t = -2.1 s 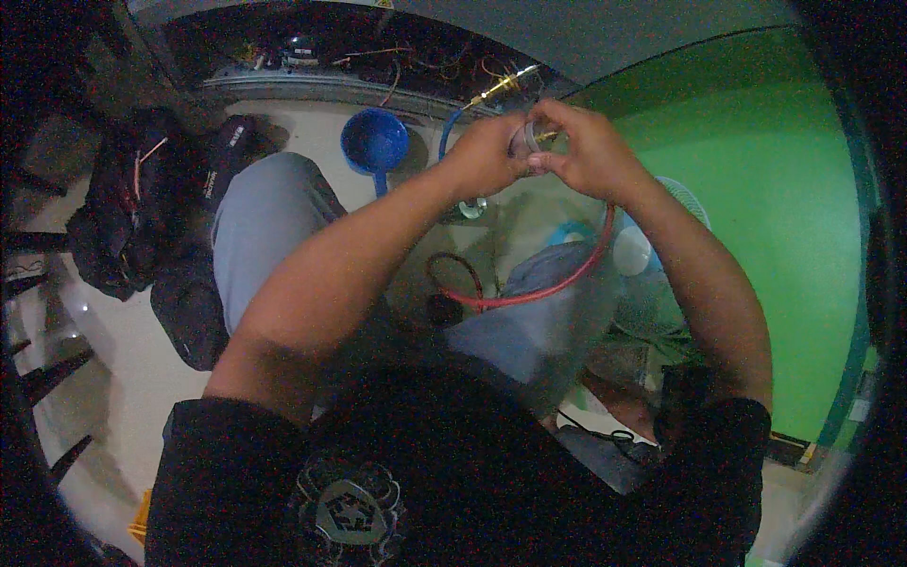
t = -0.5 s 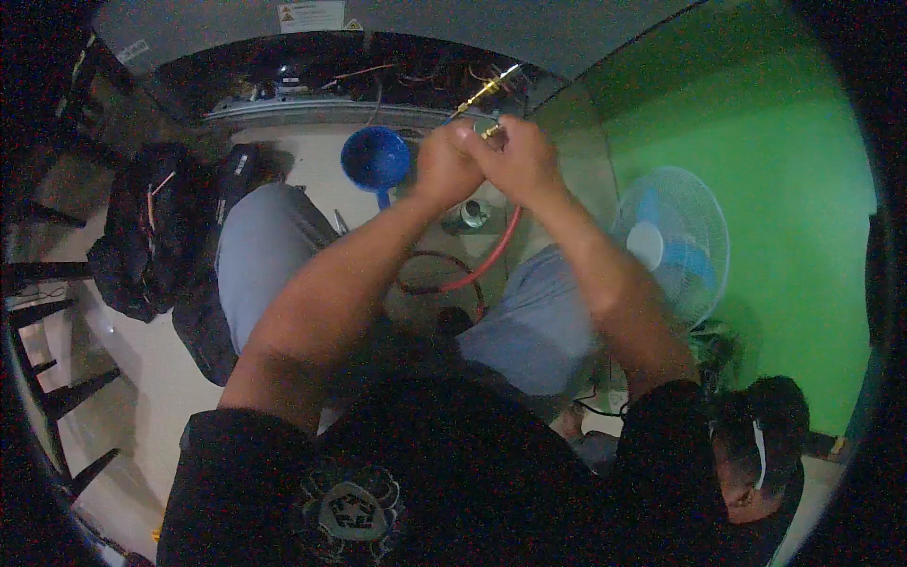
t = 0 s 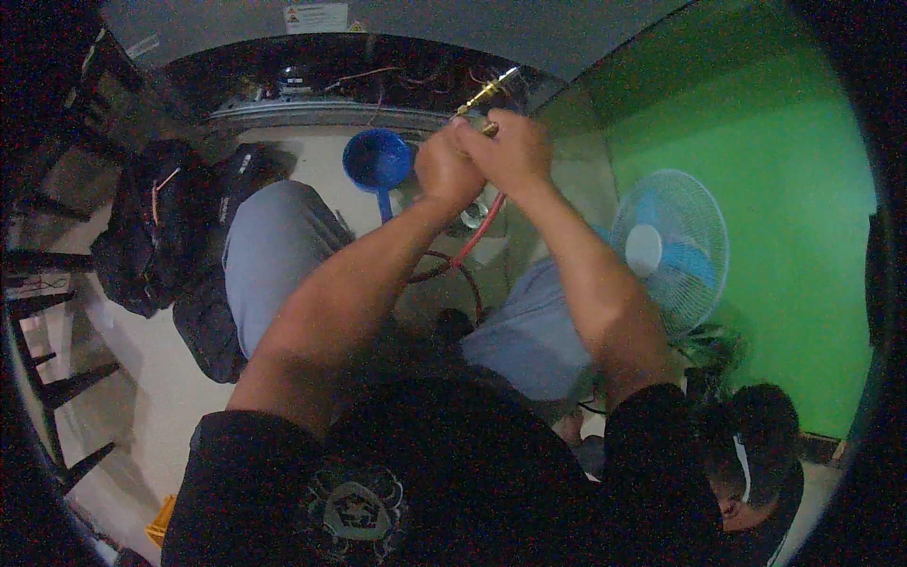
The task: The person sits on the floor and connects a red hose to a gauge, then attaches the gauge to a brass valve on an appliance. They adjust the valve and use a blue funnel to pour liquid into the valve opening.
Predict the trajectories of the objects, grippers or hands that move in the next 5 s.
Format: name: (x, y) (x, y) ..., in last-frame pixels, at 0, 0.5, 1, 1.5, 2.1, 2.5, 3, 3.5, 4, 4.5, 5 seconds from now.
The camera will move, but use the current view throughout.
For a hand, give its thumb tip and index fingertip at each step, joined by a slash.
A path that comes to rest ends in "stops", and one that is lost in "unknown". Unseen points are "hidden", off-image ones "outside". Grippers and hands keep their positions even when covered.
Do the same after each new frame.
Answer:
clear cylinder with metal caps and brass fittings: (478, 133) (482, 143) (477, 143) (454, 135) (443, 146) (473, 159) (499, 169) (496, 172) stops
red hose: (471, 244) (483, 255) (467, 252) (449, 250) (494, 354) (517, 305) stops
left hand: (485, 140)/(472, 138) (496, 155)/(488, 147) (484, 151)/(474, 150) (477, 163)/(472, 146) (460, 171)/(455, 149) (470, 180)/(473, 156) (484, 182)/(491, 159) (479, 186)/(489, 164) stops
right hand: (455, 127)/(493, 142) (470, 147)/(500, 144) (455, 146)/(487, 145) (511, 162)/(509, 140) (506, 223)/(490, 216) (525, 149)/(520, 137) (524, 166)/(530, 161) (520, 171)/(532, 165) (507, 165)/(522, 177) (510, 173)/(526, 177) (510, 175)/(521, 176)

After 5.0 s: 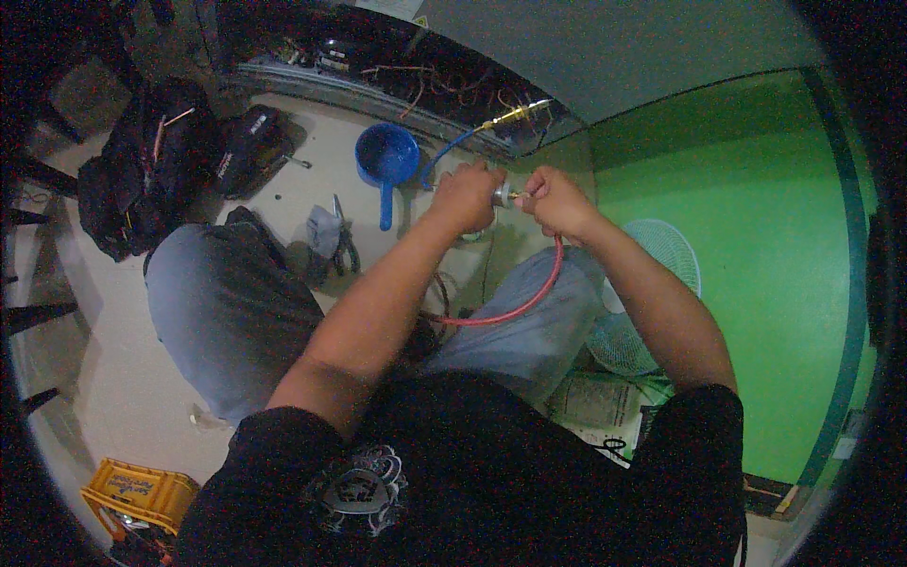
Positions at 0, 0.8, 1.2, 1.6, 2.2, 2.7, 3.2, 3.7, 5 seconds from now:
clear cylinder with metal caps and brass fittings: (502, 194) (501, 197) (505, 203) (503, 203) (507, 203) (508, 201) (508, 199) (492, 222) (463, 174)
red hose: (499, 319) (498, 321) (501, 326) (497, 316) (498, 316) (498, 315) (497, 309) (478, 312) (440, 272)
left hand: (483, 205)/(494, 185) (487, 205)/(495, 185) (493, 209)/(501, 192) (492, 210)/(503, 192) (498, 208)/(501, 194) (495, 207)/(503, 190) (492, 205)/(497, 193) (488, 233)/(492, 210) (488, 199)/(475, 176)
right hand: (518, 197)/(528, 199) (518, 193)/(529, 194) (523, 204)/(534, 199) (519, 199)/(532, 212) (515, 199)/(526, 217) (514, 209)/(531, 219) (518, 189)/(516, 210) (544, 253)/(517, 262) (446, 286)/(437, 289)

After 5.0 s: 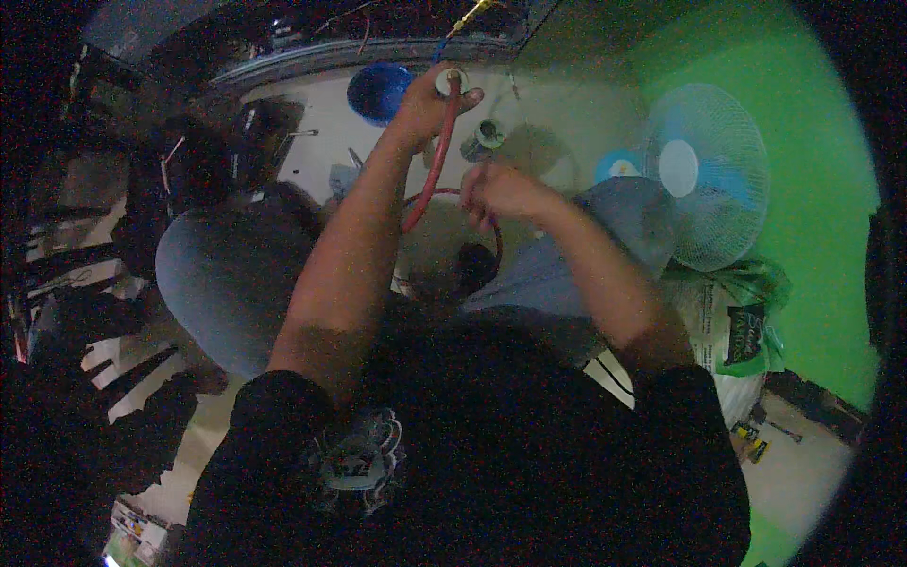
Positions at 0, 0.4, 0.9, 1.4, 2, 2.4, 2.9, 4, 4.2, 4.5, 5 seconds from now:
clear cylinder with metal caps and brass fittings: (449, 84) (469, 100) (463, 105) (465, 121) (451, 111) (433, 108) (427, 128) (460, 156) stops
gray cloth rag: (343, 181) (343, 181) (343, 181) (343, 181) (349, 184) (400, 166) (500, 140) (513, 99) (514, 79) (479, 68) (521, 58)
left hand: (484, 99)/(465, 81) (496, 115)/(477, 96) (490, 119)/(471, 97) (487, 131)/(466, 105) (476, 119)/(461, 97) (458, 108)/(443, 95) (433, 136)/(431, 122) (467, 126)/(466, 125) (511, 77)/(508, 72) (489, 73)/(476, 57) (515, 60)/(505, 46)
right hand: (468, 204)/(461, 210) (443, 274)/(446, 276) (435, 278)/(437, 278) (437, 271)/(438, 269) (415, 240)/(415, 235) (414, 257)/(412, 250) (521, 134)/(516, 121) (543, 83)/(539, 66) (522, 85)/(522, 56) (514, 89)/(512, 69) (448, 299)/(445, 295)

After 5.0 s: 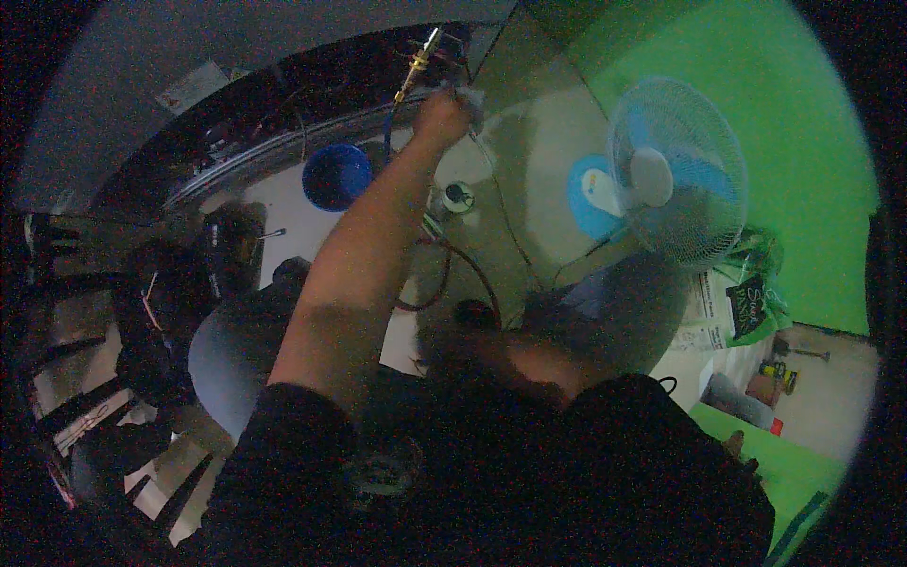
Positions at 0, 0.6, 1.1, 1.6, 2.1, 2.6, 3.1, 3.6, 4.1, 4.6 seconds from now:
gray cloth rag: (469, 103) (467, 100) (467, 97) (465, 98) (464, 98) (467, 98) (454, 88) (444, 88) (446, 88) (436, 111)
left hand: (463, 107)/(450, 94) (469, 114)/(465, 108) (466, 114)/(453, 105) (464, 110)/(451, 111) (456, 115)/(448, 110) (461, 115)/(450, 113) (446, 115)/(439, 109) (443, 116)/(435, 112) (442, 113)/(437, 104) (442, 145)/(434, 123)
right hand: (457, 361)/(454, 358) (454, 351)/(453, 347) (448, 351)/(448, 347) (455, 354)/(455, 351) (455, 342)/(456, 339) (483, 111)/(479, 105) (445, 97)/(445, 94) (435, 96)/(439, 86) (440, 95)/(445, 82) (440, 95)/(447, 81)

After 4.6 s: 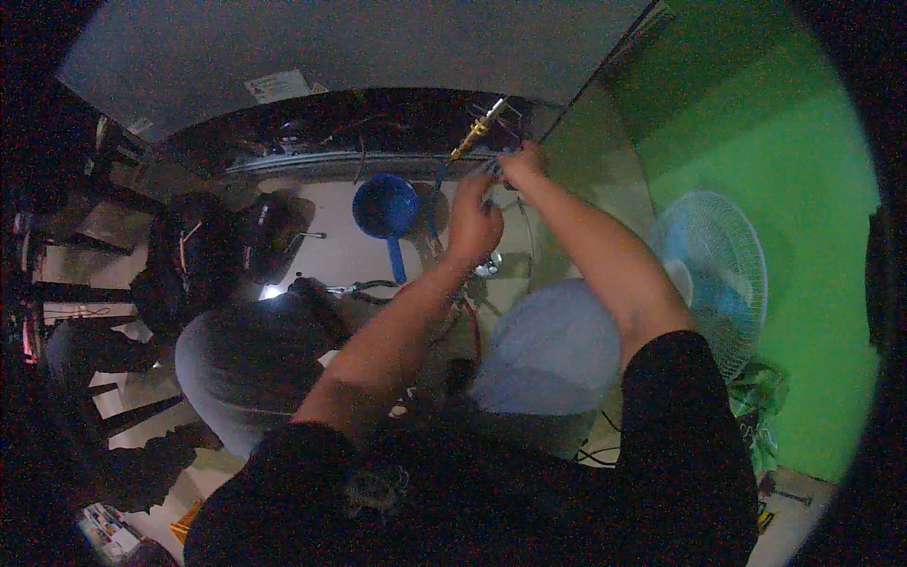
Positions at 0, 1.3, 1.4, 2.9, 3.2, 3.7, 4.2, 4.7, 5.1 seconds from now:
blue plastic water dipper: (385, 207) (473, 214) (476, 213) (487, 214) stops
left hand: (486, 207)/(485, 184) (417, 247)/(407, 240) (422, 254)/(413, 245) (511, 163)/(510, 162) stops
right hand: (503, 157)/(513, 145) (502, 154)/(512, 147) (502, 156)/(511, 148) (470, 310)/(479, 309) (438, 400)/(445, 401) (436, 397)/(441, 399) (450, 403)/(455, 405) (436, 394)/(442, 396) (429, 389)/(434, 390)

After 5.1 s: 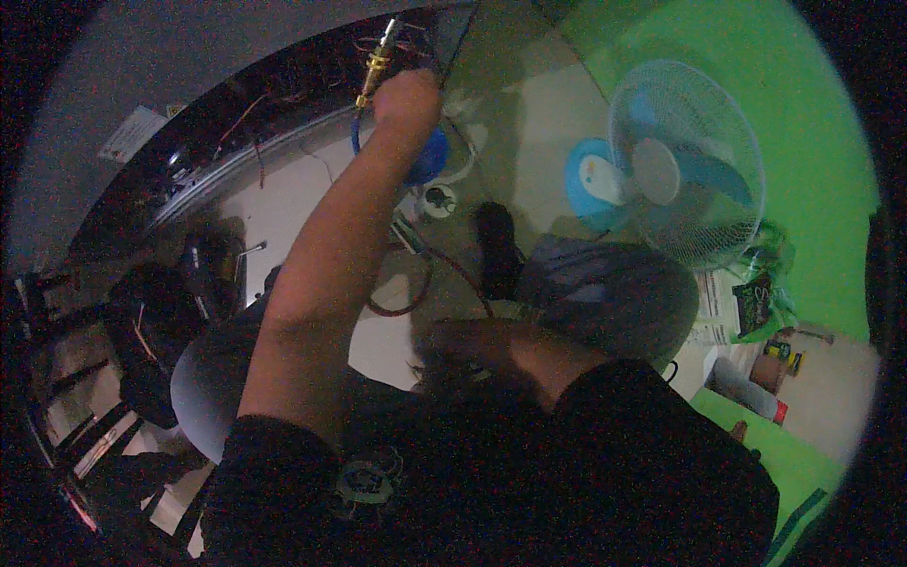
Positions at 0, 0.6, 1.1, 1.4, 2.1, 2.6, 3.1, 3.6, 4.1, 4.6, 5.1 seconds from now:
left hand: (427, 87)/(421, 87) (408, 82)/(400, 73) (411, 89)/(392, 82) (408, 97)/(390, 84) (407, 93)/(391, 87) (401, 93)/(388, 87) (399, 95)/(390, 91) (396, 112)/(388, 110) (438, 194)/(425, 175) (457, 205)/(439, 176) (424, 138)/(403, 116)
right hand: (435, 348)/(441, 346) (425, 159)/(430, 152) (416, 84)/(414, 86) (412, 91)/(412, 89) (413, 79)/(419, 76) (409, 75)/(417, 68) (410, 77)/(416, 69) (416, 83)/(422, 73) (421, 79)/(433, 80) stops

